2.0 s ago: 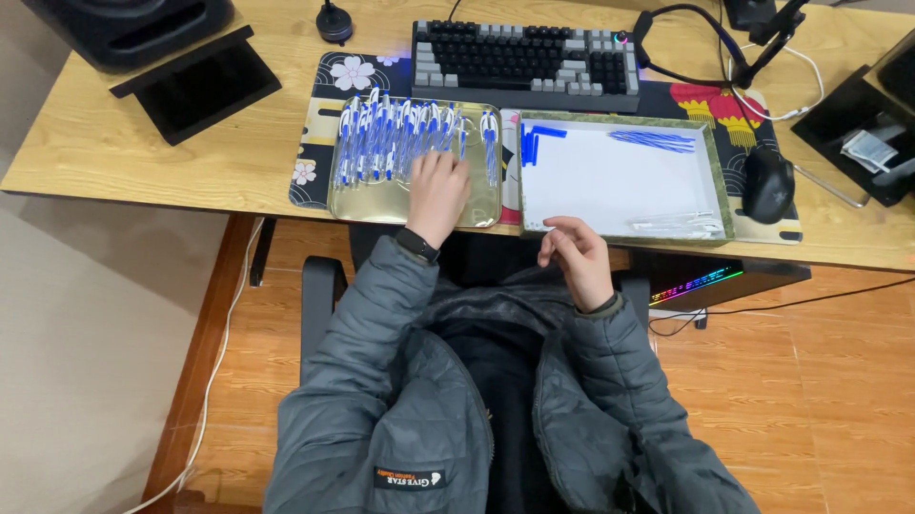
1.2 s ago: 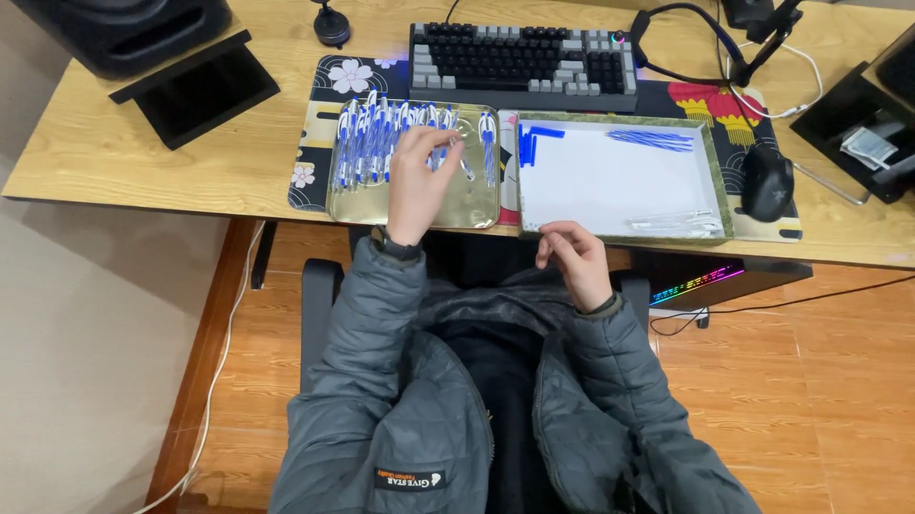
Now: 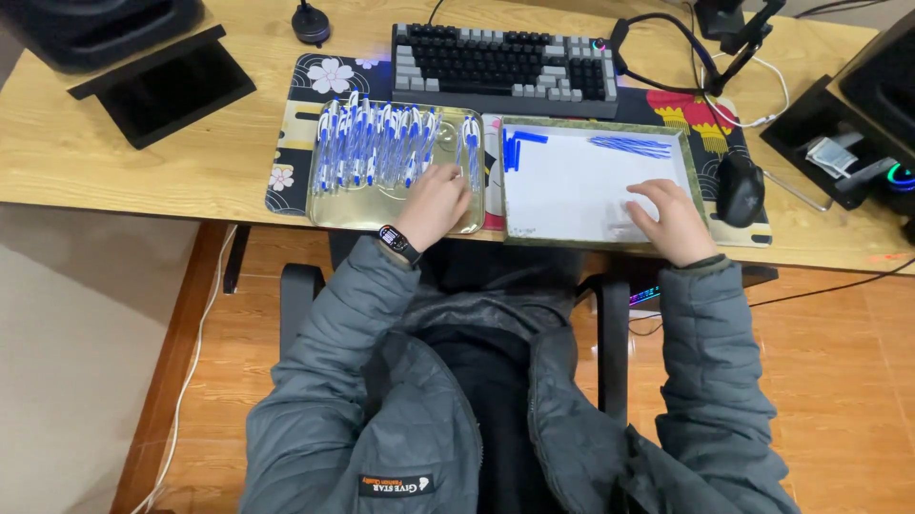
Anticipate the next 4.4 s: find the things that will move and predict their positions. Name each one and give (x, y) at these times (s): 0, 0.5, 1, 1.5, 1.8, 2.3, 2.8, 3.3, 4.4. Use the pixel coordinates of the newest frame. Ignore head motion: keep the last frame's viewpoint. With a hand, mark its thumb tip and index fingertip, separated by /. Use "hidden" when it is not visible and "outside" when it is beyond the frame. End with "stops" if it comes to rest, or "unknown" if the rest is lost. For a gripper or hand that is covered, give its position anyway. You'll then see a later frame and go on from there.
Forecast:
clear pen barrel with white clip: hidden (644, 222) (643, 223) (608, 192) (564, 218) (521, 215) (508, 220) (504, 224) (479, 211)
left hand: (468, 196)/(465, 189) (475, 202)/(481, 176) (475, 208)/(482, 180) (526, 213)/(534, 186) (547, 229)/(561, 210) (516, 223)/(518, 198) (523, 230)/(530, 221) (517, 225)/(522, 212) (482, 205)/(495, 196)
right hand: (628, 204)/(627, 189) (625, 215)/(626, 207) (636, 222)/(630, 216) (603, 197)/(600, 182) (584, 216)/(589, 203) (564, 233)/(563, 228) (553, 249)/(546, 244) (558, 242)/(550, 236) (620, 227)/(622, 206)

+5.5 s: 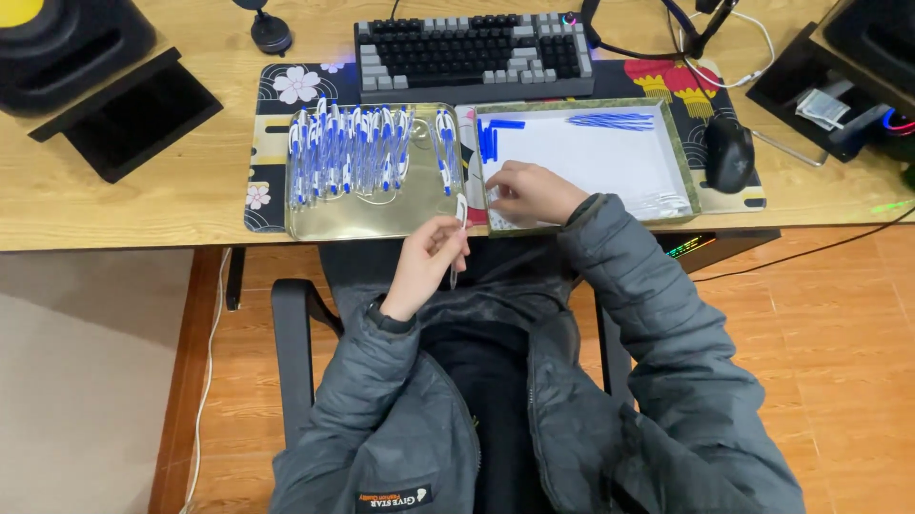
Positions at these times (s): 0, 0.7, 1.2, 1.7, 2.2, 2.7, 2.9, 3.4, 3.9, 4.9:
clear pen barrel with white clip: (457, 240) (463, 251) (461, 241) (474, 252) (478, 257) (474, 253) stops
left hand: (462, 235)/(467, 226) (466, 245)/(472, 239) (467, 246)/(469, 238) (479, 260)/(478, 245) (478, 264)/(479, 250) (471, 262)/(473, 248) (471, 265)/(471, 249) (467, 259)/(466, 248) stops
right hand: (491, 206)/(488, 190) (499, 197)/(497, 188) (517, 197)/(524, 197) (518, 182)/(522, 177) (495, 245)/(494, 240) (500, 243)/(499, 240) (498, 245)/(495, 240) (497, 245)/(494, 242) (495, 246)/(491, 236) (571, 153)/(571, 148)

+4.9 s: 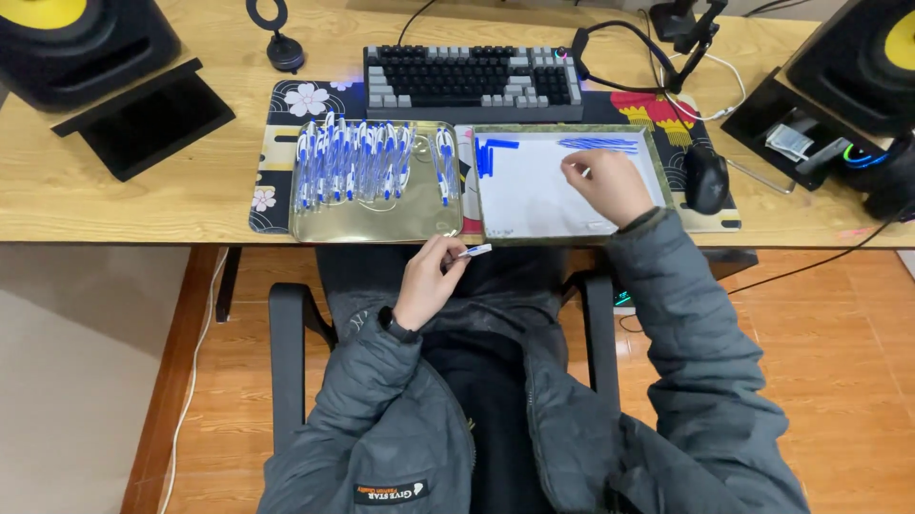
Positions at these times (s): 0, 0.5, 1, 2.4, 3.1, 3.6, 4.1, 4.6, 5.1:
clear pen barrel with white clip: (469, 254) (469, 255) (464, 253) (456, 270) (451, 263) (454, 263) (460, 261) (459, 252) (456, 247)
blue ink refill: hidden hidden hidden (510, 236) (499, 239) (498, 240) (500, 239) (488, 240) hidden
left hand: (464, 260)/(463, 254) (464, 264)/(464, 256) (475, 264)/(465, 250) (477, 267)/(481, 256) (470, 261)/(467, 235) (471, 263)/(471, 250) (468, 263)/(480, 245) (463, 259)/(474, 240) (461, 253)/(467, 234)
right hand: (564, 168)/(564, 165) (602, 151)/(603, 152) (597, 153)/(600, 142) (528, 224)/(534, 206) (514, 231)/(521, 219) (519, 229)/(525, 219) (527, 225)/(524, 216) (524, 227)/(540, 219) (504, 174)/(502, 167)

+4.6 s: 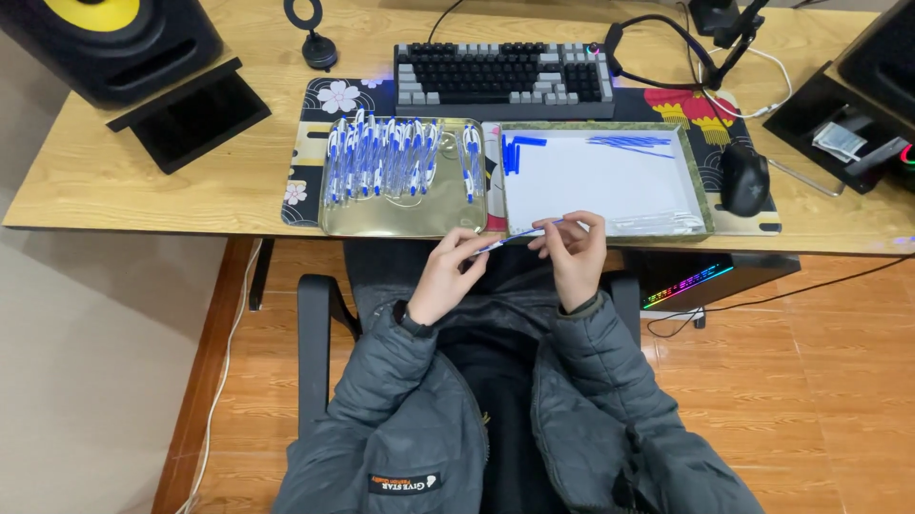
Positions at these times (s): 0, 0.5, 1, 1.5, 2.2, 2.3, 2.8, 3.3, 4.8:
clear pen barrel with white clip: (483, 248) (480, 243) (483, 246) (484, 248) (484, 249) (485, 250) (489, 257) (484, 264) (488, 266)
blue pen plunger: hidden hidden hidden (525, 163) (543, 166) (550, 170) (540, 241) (519, 245) hidden
left hand: (486, 255)/(498, 237) (485, 249)/(491, 231) (488, 252)/(494, 231) (492, 253)/(497, 234) (492, 253)/(500, 234) (494, 253)/(500, 235) (496, 259)/(501, 241) (503, 260)/(506, 249) (506, 267)/(504, 249)
right hand: (549, 225)/(566, 217) (531, 171)/(529, 164) (542, 144)/(545, 146) (525, 158)/(523, 159) (548, 189)/(550, 165) (549, 192)/(553, 162) (541, 241)/(536, 228) (531, 241)/(528, 228) (514, 260)/(503, 255)

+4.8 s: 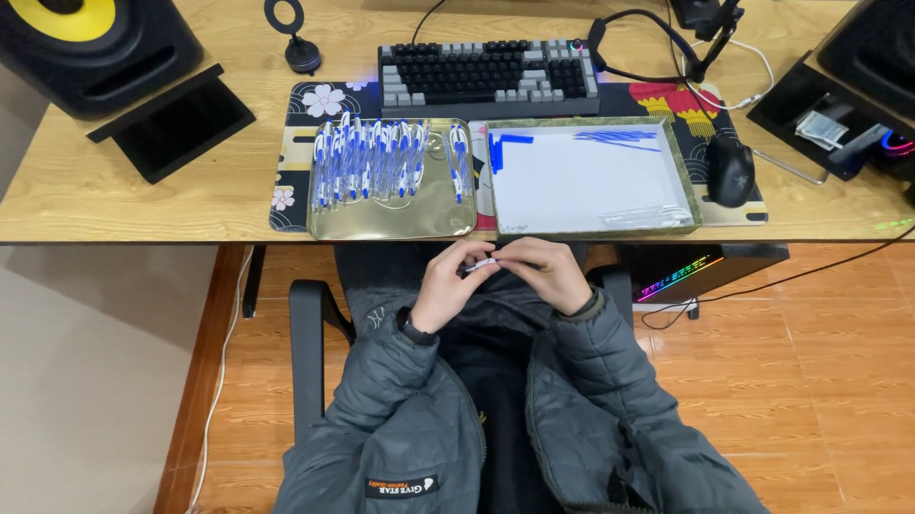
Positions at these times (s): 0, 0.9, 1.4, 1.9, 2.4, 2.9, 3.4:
clear pen barrel with white clip: (478, 266) (481, 259) (475, 247) (479, 243) (465, 249) (463, 249) (457, 247)
blue pen plunger: hidden hidden (519, 244) (522, 249) (506, 254) (507, 251) (500, 236)
left hand: (496, 266)/(493, 248) (497, 274)/(490, 239) (466, 256)/(464, 241) (461, 241)/(467, 235) (477, 252)/(477, 245) (479, 251)/(479, 245) (471, 245)/(468, 241)
right hand: (504, 258)/(492, 254) (511, 255)/(503, 248) (528, 242)/(521, 235) (530, 246)/(509, 240) (517, 250)/(503, 245) (516, 245)/(501, 243) (521, 235)/(495, 225)

